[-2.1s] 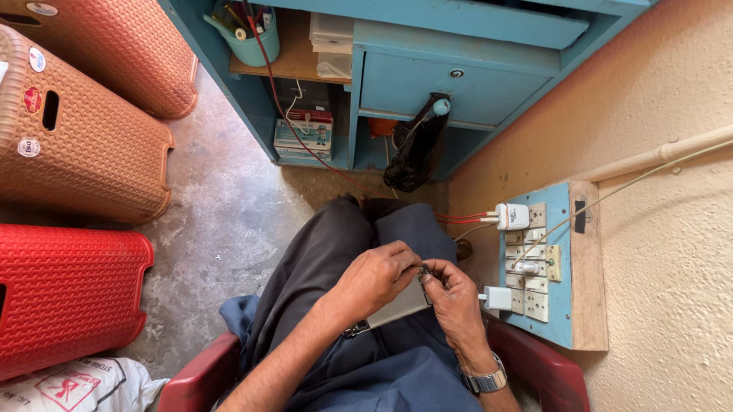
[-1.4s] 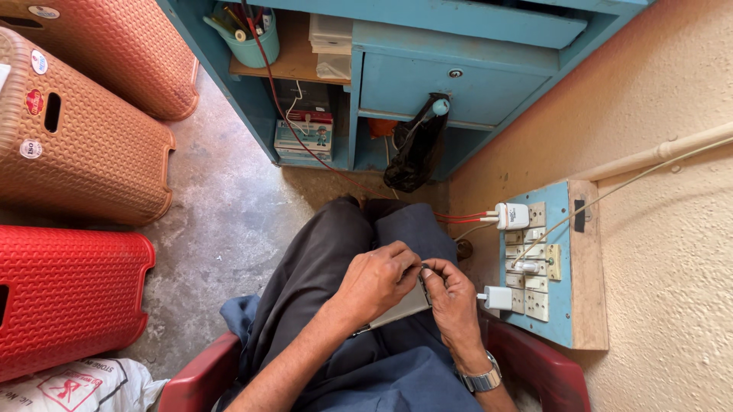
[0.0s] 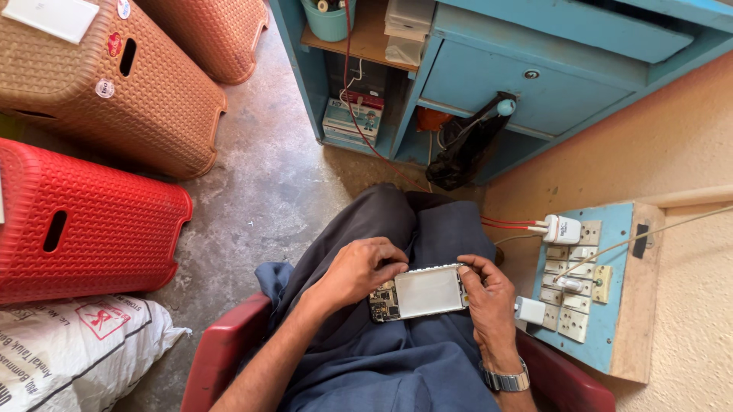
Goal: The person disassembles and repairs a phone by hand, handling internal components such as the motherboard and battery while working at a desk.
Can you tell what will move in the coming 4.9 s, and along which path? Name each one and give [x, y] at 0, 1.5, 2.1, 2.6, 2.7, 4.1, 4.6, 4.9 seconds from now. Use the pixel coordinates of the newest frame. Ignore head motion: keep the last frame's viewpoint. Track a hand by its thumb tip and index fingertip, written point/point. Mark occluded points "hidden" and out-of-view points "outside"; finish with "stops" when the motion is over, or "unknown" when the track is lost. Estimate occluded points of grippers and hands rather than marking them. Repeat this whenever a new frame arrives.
thin black antenna cable: [428, 270] [424, 272] [432, 268] [434, 276] [431, 277] hidden hidden outside
left hand: [402, 268]/[403, 263] [396, 290]/[393, 272] [403, 272]/[405, 263] [418, 272]/[414, 266] [417, 266]/[411, 261] unknown
right hand: [462, 268]/[459, 259] [465, 265]/[461, 260] [461, 274]/[465, 264] [447, 289]/[449, 281] [449, 293]/[450, 283] outside outside outside

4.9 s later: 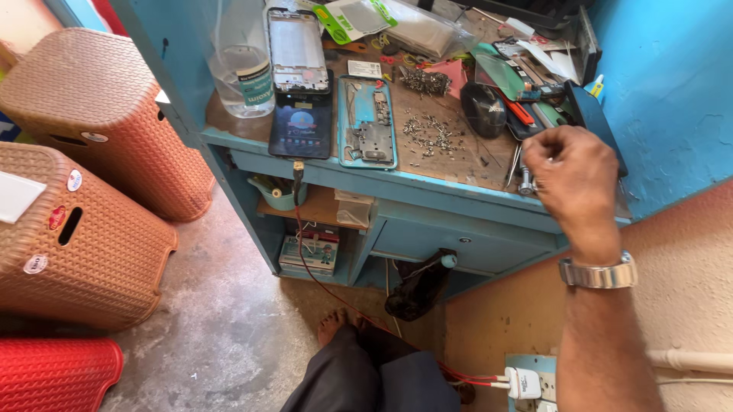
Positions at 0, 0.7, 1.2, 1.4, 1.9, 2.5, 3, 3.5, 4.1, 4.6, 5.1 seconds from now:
thin black antenna cable: hidden hidden [424, 361] [426, 390] [415, 409] outside outside outside outside outside outside
right hand: [528, 141]/[535, 146] [574, 142]/[581, 154] [441, 372]/[453, 366] [455, 402]/[467, 396] outside/[446, 387] outside/[461, 401] outside/[453, 409] outside/[446, 409] outside outside outside

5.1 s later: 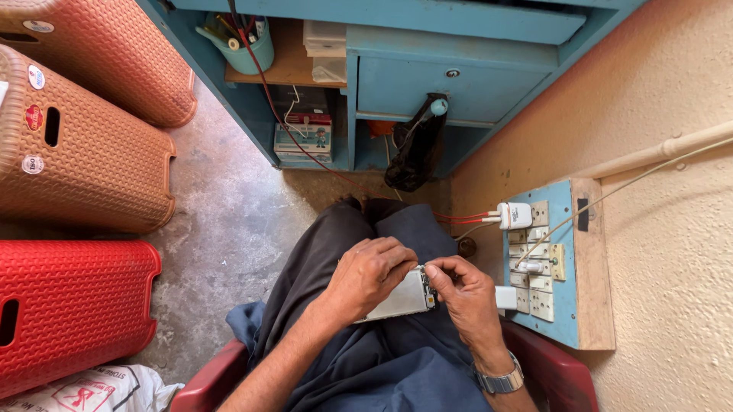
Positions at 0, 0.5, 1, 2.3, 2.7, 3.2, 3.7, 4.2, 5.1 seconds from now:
thin black antenna cable: [420, 267] [420, 269] [374, 264] [406, 266] [409, 264] [420, 279] [421, 279] [421, 281] [424, 287]
left hand: [413, 268]/[410, 262] [412, 267]/[408, 263] [367, 221]/[379, 220] [397, 262]/[398, 257] [403, 260]/[400, 258] [413, 267]/[406, 265] [414, 269]/[406, 265] stops
right hand: [430, 270]/[428, 268] [428, 281]/[431, 275] [401, 285]/[402, 267] [426, 256]/[413, 264] [437, 262]/[433, 261] [428, 274]/[426, 270] [429, 274]/[420, 263] stops

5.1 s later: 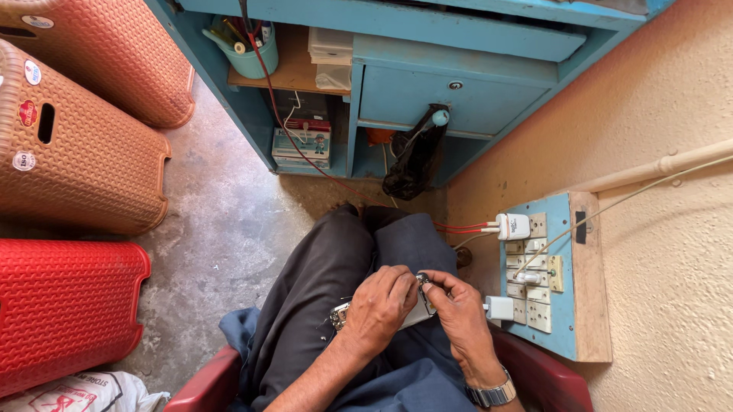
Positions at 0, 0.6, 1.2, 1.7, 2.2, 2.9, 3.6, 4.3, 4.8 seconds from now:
left hand: [415, 284]/[410, 276] [417, 288]/[413, 279] [417, 290]/[414, 281] [419, 294]/[415, 284] [416, 287]/[412, 280] [415, 284]/[412, 278] [412, 291]/[410, 282] [408, 299]/[409, 284] [405, 305]/[414, 288]

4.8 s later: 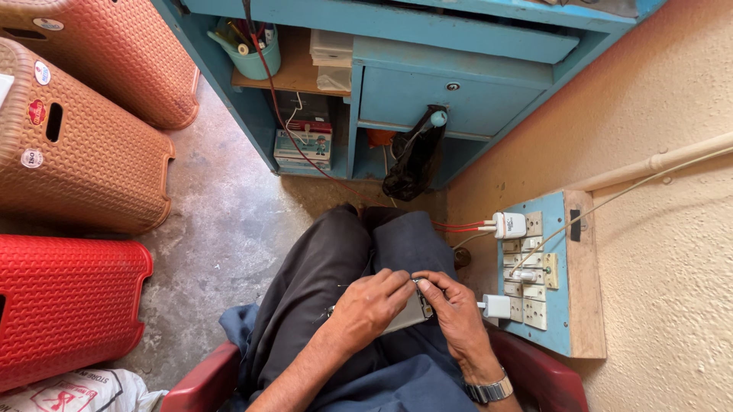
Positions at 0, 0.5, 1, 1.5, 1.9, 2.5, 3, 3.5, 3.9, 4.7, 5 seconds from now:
opened phone chassis with motherboard: [399, 311] [397, 312] [391, 303] [382, 305] stops
left hand: [404, 299]/[412, 282] [394, 302]/[397, 289] [390, 290]/[388, 282] [351, 302]/[350, 284] [349, 297]/[347, 287] [348, 293]/[346, 285] stops
right hand: [422, 285]/[412, 279] [416, 285]/[413, 281] [419, 279]/[417, 276] [419, 280]/[418, 277] [419, 279]/[418, 276] [420, 280]/[419, 278] [412, 280]/[417, 281] [405, 279]/[420, 279] [398, 282]/[422, 278] [384, 282]/[388, 278] [385, 281]/[389, 280]

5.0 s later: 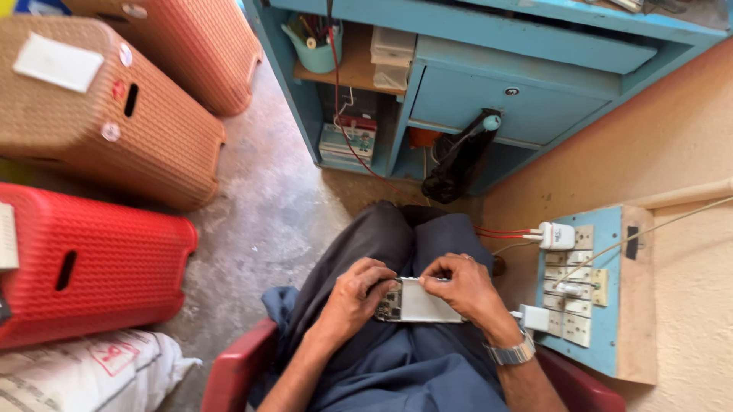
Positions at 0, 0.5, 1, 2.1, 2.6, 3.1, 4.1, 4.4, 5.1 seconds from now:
opened phone chassis with motherboard: [420, 301] [418, 301] [413, 305] [415, 312] [415, 314] stops
left hand: [390, 284]/[391, 274] [392, 281]/[393, 273] [394, 282]/[393, 276] [402, 292]/[402, 286] [401, 299]/[401, 283] [403, 302]/[408, 293] stops
right hand: [423, 280]/[427, 279] [420, 281]/[423, 274] [405, 284]/[408, 279] [415, 292]/[418, 289] [418, 295]/[422, 294] [419, 302]/[423, 301] stops

